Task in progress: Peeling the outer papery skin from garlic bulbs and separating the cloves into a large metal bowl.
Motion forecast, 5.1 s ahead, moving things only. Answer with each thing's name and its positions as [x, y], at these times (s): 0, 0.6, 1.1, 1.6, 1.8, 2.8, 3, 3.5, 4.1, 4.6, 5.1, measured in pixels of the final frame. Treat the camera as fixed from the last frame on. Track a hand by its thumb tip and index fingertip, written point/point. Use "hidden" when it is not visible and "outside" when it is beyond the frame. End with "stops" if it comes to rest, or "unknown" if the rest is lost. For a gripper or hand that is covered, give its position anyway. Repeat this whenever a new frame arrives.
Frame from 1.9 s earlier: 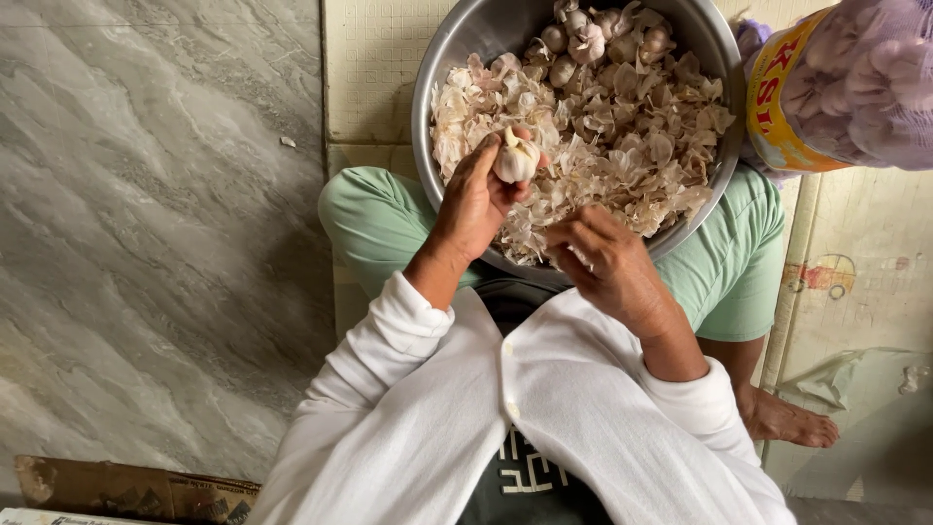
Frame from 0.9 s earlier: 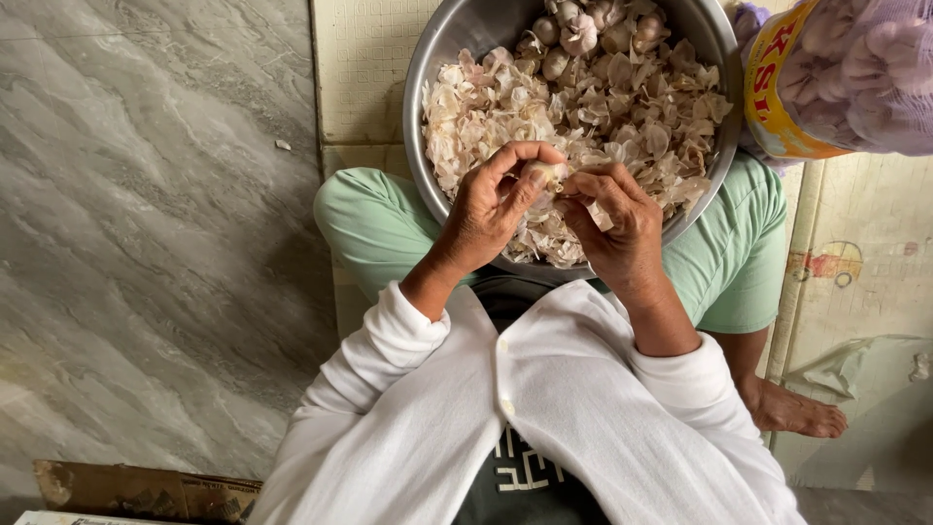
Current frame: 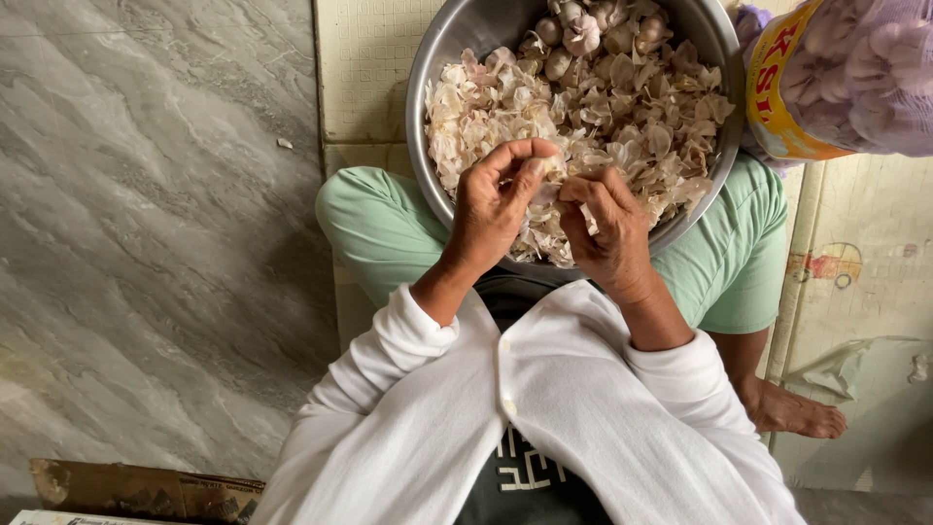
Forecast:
left hand: [539, 166]/[554, 152] [517, 147]/[542, 137] [522, 148]/[537, 128] [552, 167]/[545, 132] [551, 169]/[548, 135] [519, 146]/[529, 133] [520, 146]/[531, 140] [537, 156]/[532, 157] [525, 142]/[541, 147] [537, 155]/[555, 140] [555, 170]/[563, 140]
right hand: [557, 192]/[559, 193] [571, 208]/[578, 171] [582, 204]/[571, 193] [566, 179]/[573, 173] [576, 177]/[578, 177] [573, 204]/[567, 202] [561, 201]/[577, 169] [557, 195]/[575, 175] [560, 214]/[555, 211] [549, 192]/[575, 168] [564, 181]/[580, 167]

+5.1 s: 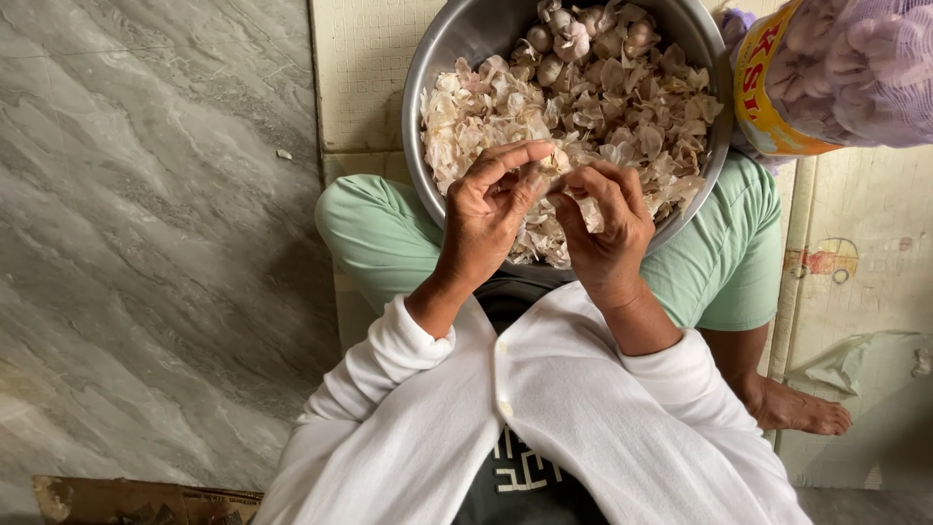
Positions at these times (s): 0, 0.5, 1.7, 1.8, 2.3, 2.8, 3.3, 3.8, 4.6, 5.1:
white garlic bulb: [550, 166] [540, 166] [557, 175] [558, 173] [550, 163] [559, 171] [561, 178] [555, 189] [547, 172] [534, 156]
left hand: [544, 176]/[550, 146] [524, 164]/[529, 141] [543, 178]/[543, 162] [545, 178]/[539, 158] [561, 191]/[544, 134] [566, 199]/[569, 152] [570, 206]/[562, 152] [550, 183]/[547, 168] [532, 165]/[548, 170] [519, 151]/[527, 143]
right hand: [553, 187]/[568, 173] [549, 209]/[546, 207] [576, 182]/[579, 183] [572, 186]/[573, 190] [573, 192]/[579, 172] [572, 181]/[579, 176] [584, 179]/[580, 184] [585, 185]/[581, 191] [544, 207]/[576, 175] [554, 213]/[558, 201]

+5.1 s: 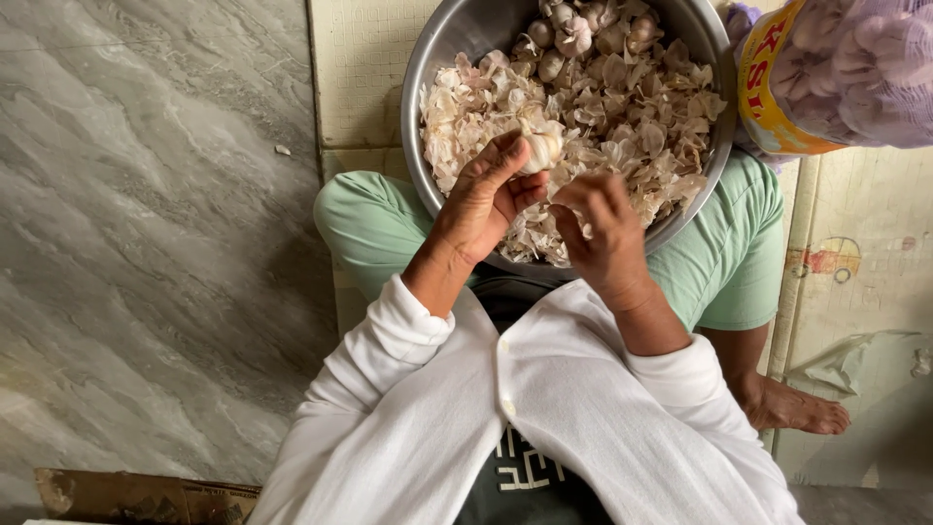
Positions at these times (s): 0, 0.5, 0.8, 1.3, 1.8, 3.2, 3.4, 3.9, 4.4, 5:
white garlic bulb: [536, 150] [546, 166] [541, 159] [554, 167] [547, 166] [538, 172] [544, 172] [554, 170] [573, 176] hidden
left hand: [521, 144]/[529, 137] [535, 171]/[539, 143] [519, 150]/[536, 131] [551, 170]/[561, 146] [527, 158]/[538, 136] [526, 156]/[527, 173] [528, 159]/[549, 150] [544, 175]/[564, 133] [584, 200]/[591, 133] [504, 180]/[499, 137]
right hand: [556, 208]/[560, 195] [572, 186]/[567, 191] [579, 194]/[573, 174] [565, 177]/[573, 169] [568, 191]/[574, 188] [563, 180]/[563, 186] [617, 154]/[620, 139] [560, 190]/[563, 188] [577, 188]/[591, 135] outside

